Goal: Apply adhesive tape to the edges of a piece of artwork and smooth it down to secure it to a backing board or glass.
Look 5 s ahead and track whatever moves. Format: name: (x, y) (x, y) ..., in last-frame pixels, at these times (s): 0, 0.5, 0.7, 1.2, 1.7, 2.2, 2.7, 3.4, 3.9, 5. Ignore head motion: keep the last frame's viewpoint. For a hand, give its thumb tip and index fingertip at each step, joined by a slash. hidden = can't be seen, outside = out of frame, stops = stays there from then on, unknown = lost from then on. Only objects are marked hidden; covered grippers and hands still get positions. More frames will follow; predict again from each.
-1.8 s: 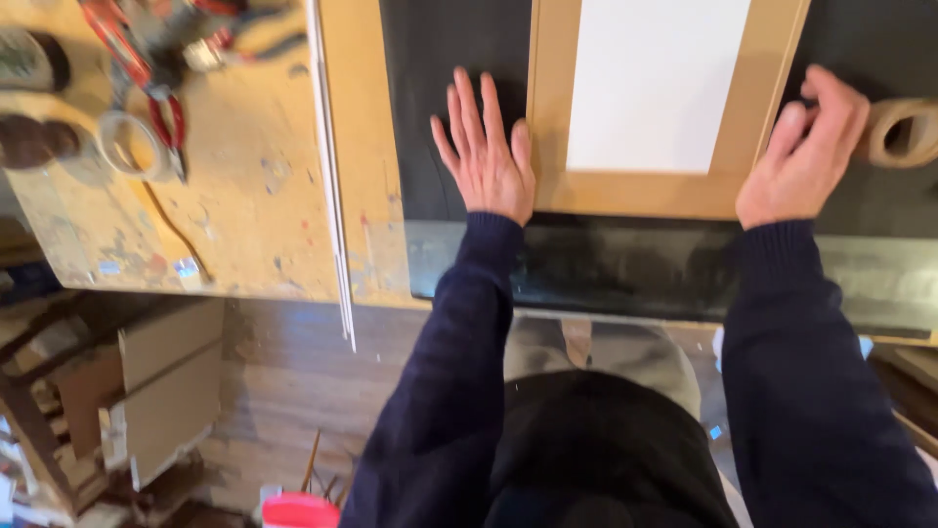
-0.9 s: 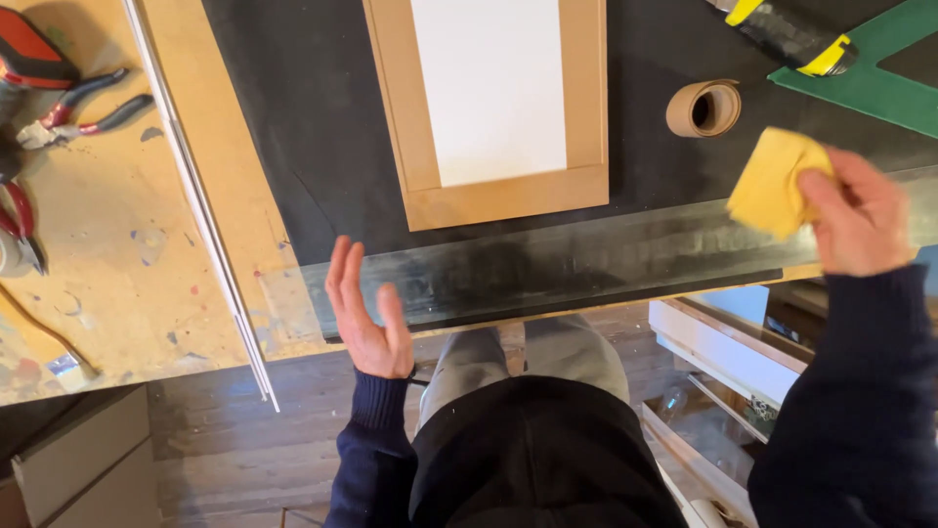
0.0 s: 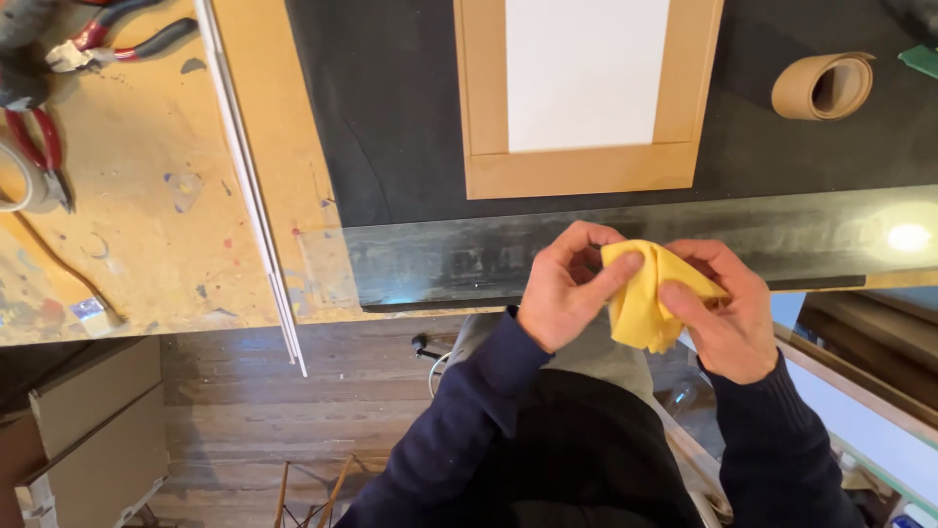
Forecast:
yellow cloth: (652, 293) (682, 165) (673, 166) (641, 169) (672, 159) (694, 153) (629, 165) (485, 171) (446, 169) (429, 142)
left hand: (640, 264)/(629, 248) (454, 202)/(439, 187) (465, 196)/(454, 188) (468, 196)/(457, 191) (461, 205)/(455, 188) (458, 211)/(449, 187) (462, 217)/(447, 191) (465, 254)/(444, 228) (454, 259)/(423, 228) (427, 208)/(412, 194)
right hand: (668, 290)/(668, 255) (682, 199)/(670, 177) (664, 206)/(649, 178) (627, 203)/(613, 185) (653, 195)/(635, 174) (698, 185)/(678, 171) (627, 198)/(608, 176) (496, 205)/(465, 191) (474, 181)/(438, 184) (444, 166)/(419, 159)

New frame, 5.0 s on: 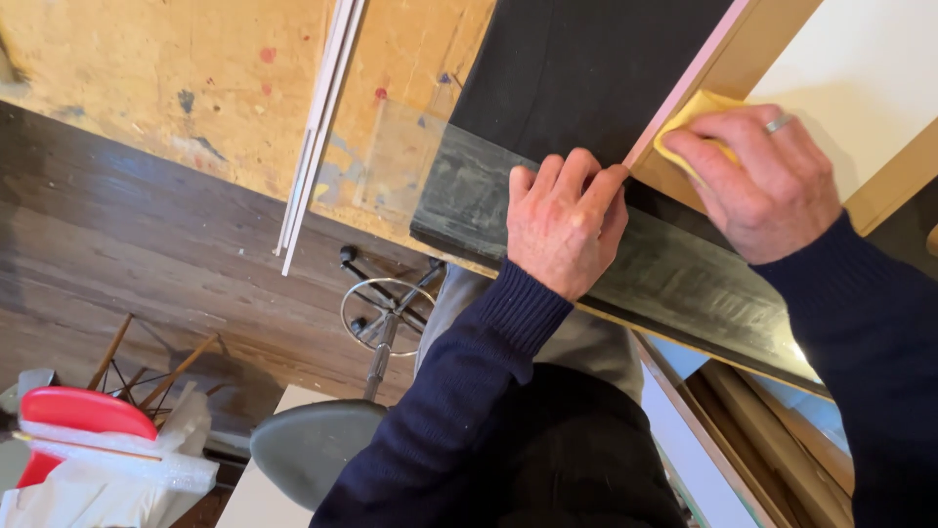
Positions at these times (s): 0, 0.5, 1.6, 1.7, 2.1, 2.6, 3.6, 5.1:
yellow cloth: (699, 125) (705, 152) (707, 142) (722, 139) (752, 156) (899, 238) (696, 193) (916, 301)
left hand: (622, 190)/(625, 166) (635, 176)/(633, 163) (630, 182)/(644, 157) (632, 183)/(645, 160) (635, 186)/(653, 164) (656, 191)/(669, 176) (646, 191)/(665, 156) (737, 279)/(788, 250)
right hand: (685, 159)/(674, 136) (679, 192)/(662, 159) (685, 191)/(659, 165) (693, 195)/(667, 169) (712, 214)/(689, 182) (844, 294)/(827, 259) (681, 209)/(673, 179) (917, 330)/(903, 296)

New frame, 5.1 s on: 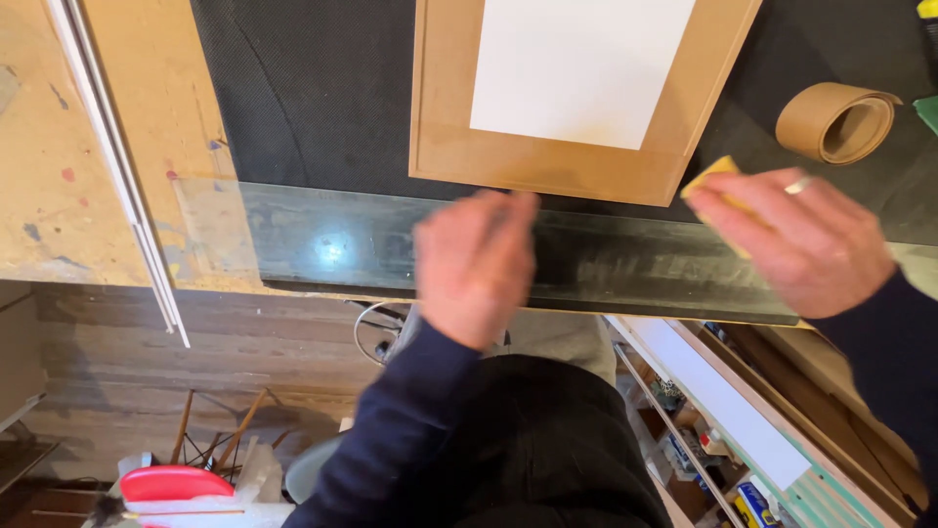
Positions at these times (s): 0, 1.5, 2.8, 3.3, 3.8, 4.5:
yellow cloth: (714, 188) (678, 184) (687, 198) (562, 179) (481, 127) (500, 120)
left hand: (513, 233)/(523, 193) (612, 253)/(625, 199) (453, 237)/(434, 194) (435, 297)/(417, 261) (428, 303)/(408, 269) (427, 305)/(409, 271)
right hand: (730, 216)/(697, 188) (701, 216)/(667, 197) (687, 238)/(661, 207) (554, 196)/(538, 175) (486, 154)/(460, 132) (482, 175)/(448, 147)

